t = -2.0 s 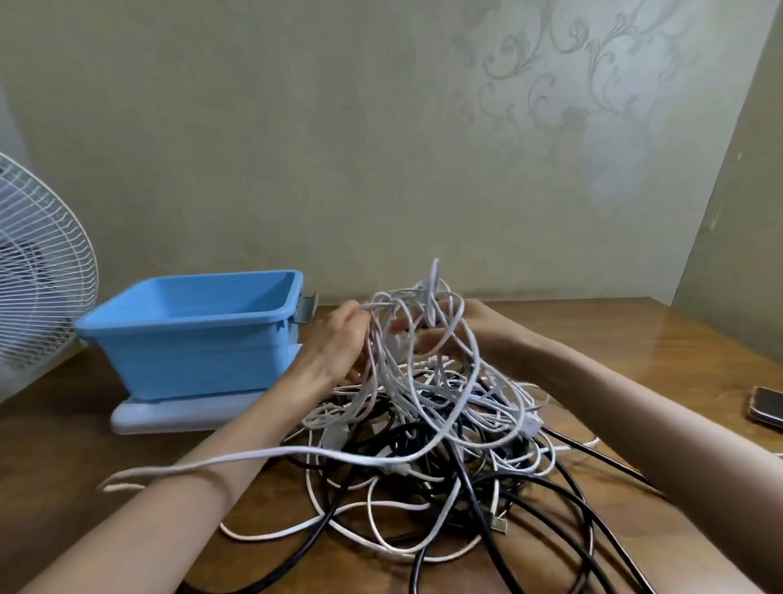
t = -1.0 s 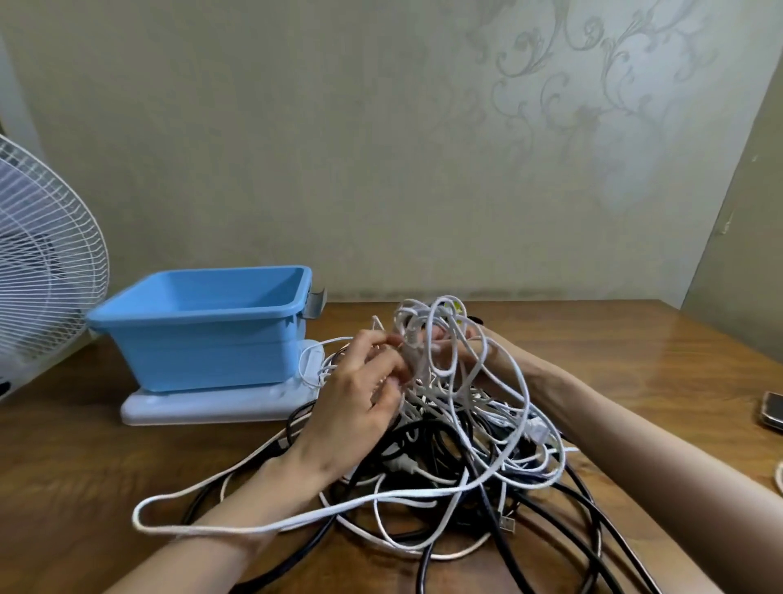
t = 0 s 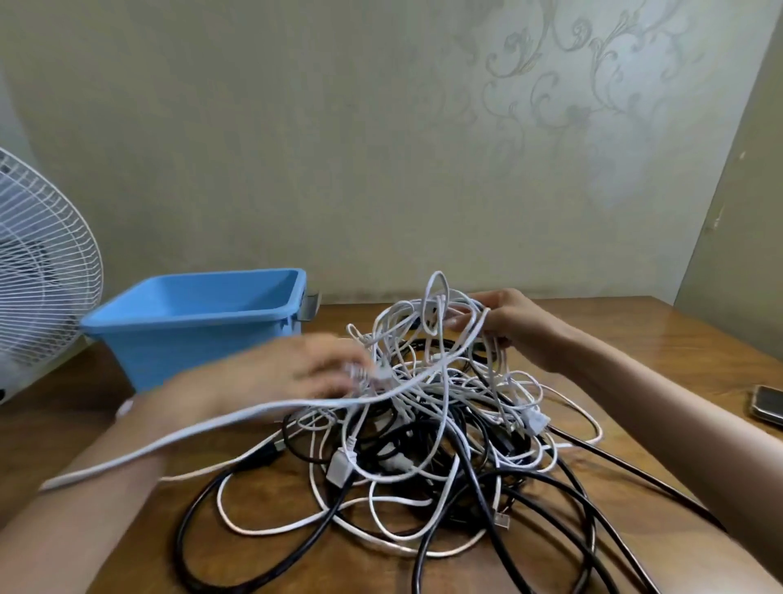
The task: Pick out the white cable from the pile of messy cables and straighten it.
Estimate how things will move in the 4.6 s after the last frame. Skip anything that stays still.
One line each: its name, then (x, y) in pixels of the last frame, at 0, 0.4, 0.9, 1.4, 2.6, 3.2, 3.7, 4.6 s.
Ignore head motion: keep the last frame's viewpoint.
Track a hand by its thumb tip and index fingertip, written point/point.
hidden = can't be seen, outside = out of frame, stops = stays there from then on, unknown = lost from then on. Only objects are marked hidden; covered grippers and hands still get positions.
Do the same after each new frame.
white extension cable: (422, 343) (443, 337) (421, 291) (365, 267) (422, 166) (469, 146) (436, 158) (517, 70)
left hand: (375, 390)/(383, 389) (437, 398)/(433, 315) (377, 240)/(387, 246) (273, 195)/(284, 198) (294, 223)/(305, 248) (336, 273)/(348, 312) (341, 256)/(345, 273) (348, 251)/(345, 286)
right hand: (443, 328)/(435, 327) (475, 282)/(461, 298) (477, 290)/(470, 298) (507, 329)/(497, 331) (556, 75)/(512, 136) outside (498, 94)/(490, 117) outside

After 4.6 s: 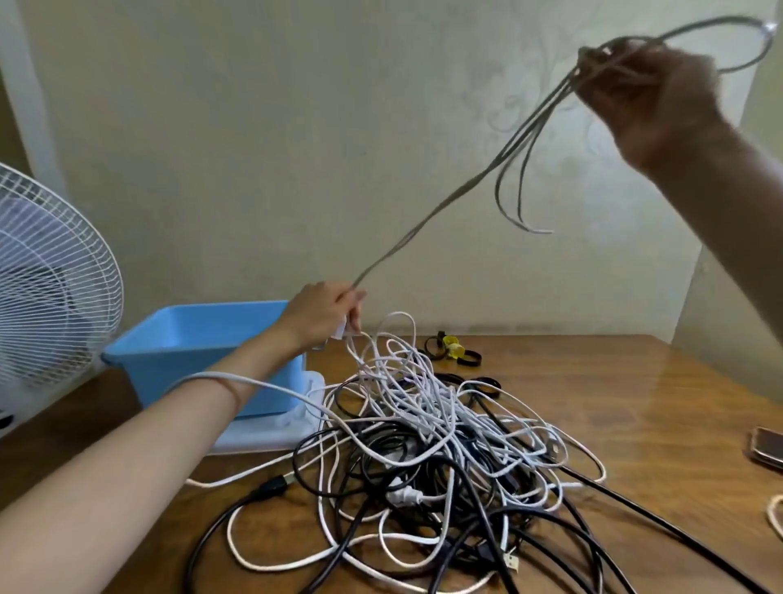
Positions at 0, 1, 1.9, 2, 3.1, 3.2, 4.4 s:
white extension cable: (520, 141) (419, 255) (500, 213) (466, 223) (489, 212) (487, 202) (656, 178)
tangle of white and black cables: (434, 472) (434, 472) (444, 457) (450, 455) (450, 455) (450, 455) (441, 450)
left hand: (362, 290)/(359, 323) (423, 197)/(417, 188) (373, 199)/(399, 225) (384, 151)/(417, 179) unknown
right hand: (612, 67)/(609, 52) (380, 267)/(386, 275) (460, 216)/(454, 215) (426, 252)/(425, 243) (456, 195)/(457, 201) (456, 175)/(455, 185) (674, 144)/(690, 147)

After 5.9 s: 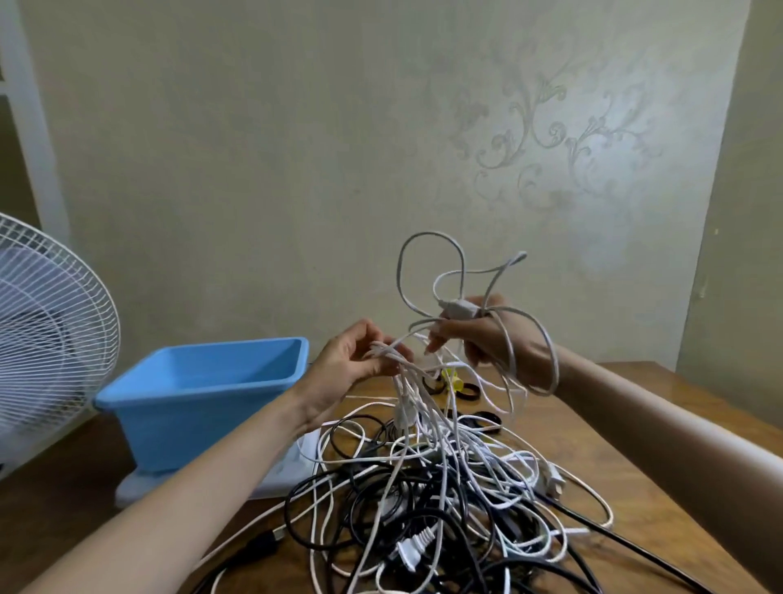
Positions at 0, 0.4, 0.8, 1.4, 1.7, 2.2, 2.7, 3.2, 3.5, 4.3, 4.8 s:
white extension cable: (471, 312) (431, 347) (490, 286) (486, 275) (464, 323) (480, 329) (485, 329) (435, 391) (433, 389) (431, 401) (456, 402)
tangle of white and black cables: (440, 502) (438, 502) (437, 507) (442, 516) (448, 522) (445, 532) (440, 526) (443, 546) stops
left hand: (395, 364)/(384, 351) (368, 368)/(365, 353) (381, 369)/(360, 374) (433, 455)/(397, 422) (463, 489)/(421, 448) (415, 487)/(398, 413) (430, 459)/(425, 476) (412, 439)/(432, 439) (425, 436)/(440, 425) (413, 448)/(416, 440) (390, 441)/(394, 417)
right hand: (435, 330)/(434, 341) (412, 381)/(412, 373) (456, 299)/(474, 300) (445, 276)/(466, 294) (424, 327)/(442, 341) (437, 337)/(454, 357) (441, 334)/(460, 352) (392, 438)/(436, 426) (406, 422)/(430, 425) (392, 432)/(398, 424) (413, 429)/(416, 427)

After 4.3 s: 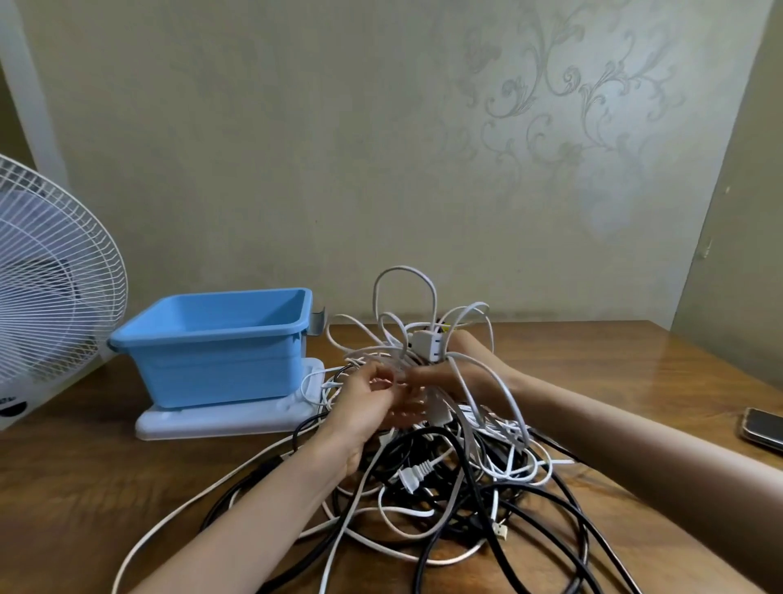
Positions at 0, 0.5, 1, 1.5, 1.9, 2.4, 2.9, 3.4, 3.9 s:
white extension cable: (431, 343) (454, 343) (460, 344) (467, 331) (513, 297) (509, 199) (539, 161) (600, 131) (590, 161)
tangle of white and black cables: (434, 465) (436, 465) (432, 465) (436, 467) (428, 458) (429, 442) stops
left hand: (412, 385)/(415, 378) (391, 379)/(395, 357) (395, 368)/(403, 360) (399, 359)/(409, 364) (375, 354)/(401, 344) (431, 377)/(436, 361) (402, 266)/(385, 288) (375, 285)/(372, 310) (379, 282)/(390, 273)
right hand: (393, 371)/(398, 364) (413, 367)/(416, 366) (425, 365)/(414, 361) (428, 346)/(425, 353) (462, 301)/(452, 303) (466, 189)/(448, 204) (480, 148)/(477, 157) (564, 96)/(558, 83) (548, 126)/(542, 113)

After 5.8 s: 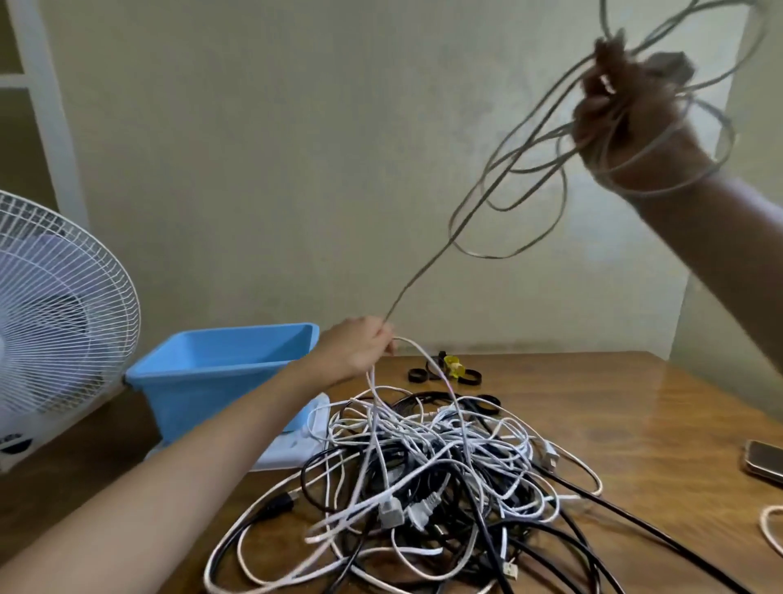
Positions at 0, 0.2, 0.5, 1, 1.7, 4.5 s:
white extension cable: (599, 135) (602, 176) (485, 223) (456, 221) (474, 167) (494, 182)
left hand: (386, 325)/(393, 353) (352, 255)/(384, 281) (370, 117)/(410, 116) (353, 158)/(365, 183) (330, 196)/(361, 212) (425, 243)/(433, 253)

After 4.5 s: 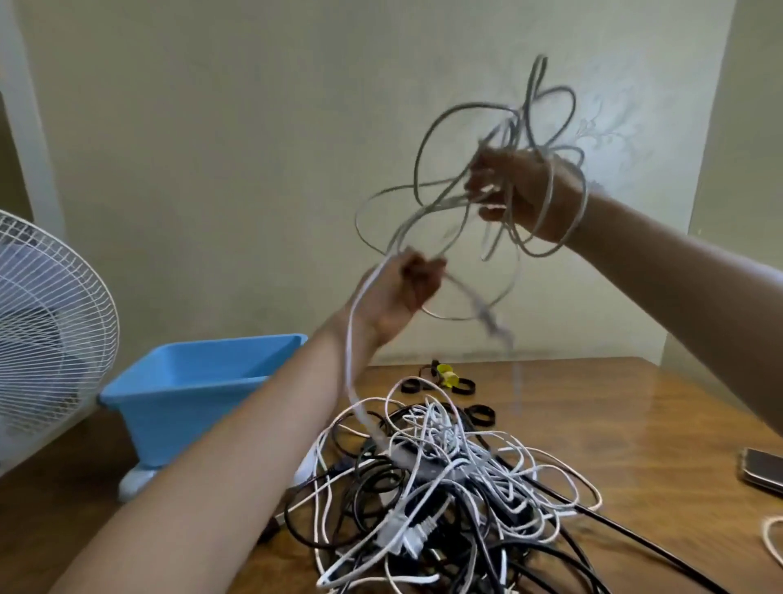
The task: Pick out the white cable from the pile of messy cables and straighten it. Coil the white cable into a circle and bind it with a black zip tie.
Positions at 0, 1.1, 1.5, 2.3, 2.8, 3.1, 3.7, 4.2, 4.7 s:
white extension cable: (489, 190) (598, 446) (567, 471) (589, 484) (557, 443) (545, 447) (536, 445) (538, 452) (546, 457)
left hand: (418, 252)/(426, 263) (394, 363)/(403, 380) (512, 369)/(502, 363) (557, 501)/(529, 488) (535, 342)/(525, 343) (470, 343)/(475, 358) (482, 328)/(507, 360) (465, 348)/(520, 386) (511, 379)/(495, 409)
right hand: (473, 144)/(467, 169) (595, 435)/(563, 425) (574, 380)/(548, 375) (556, 426)/(549, 433) (537, 351)/(540, 356) (613, 260)/(610, 267) (527, 322)/(502, 329) (518, 368)/(493, 375) (530, 345)/(525, 388)

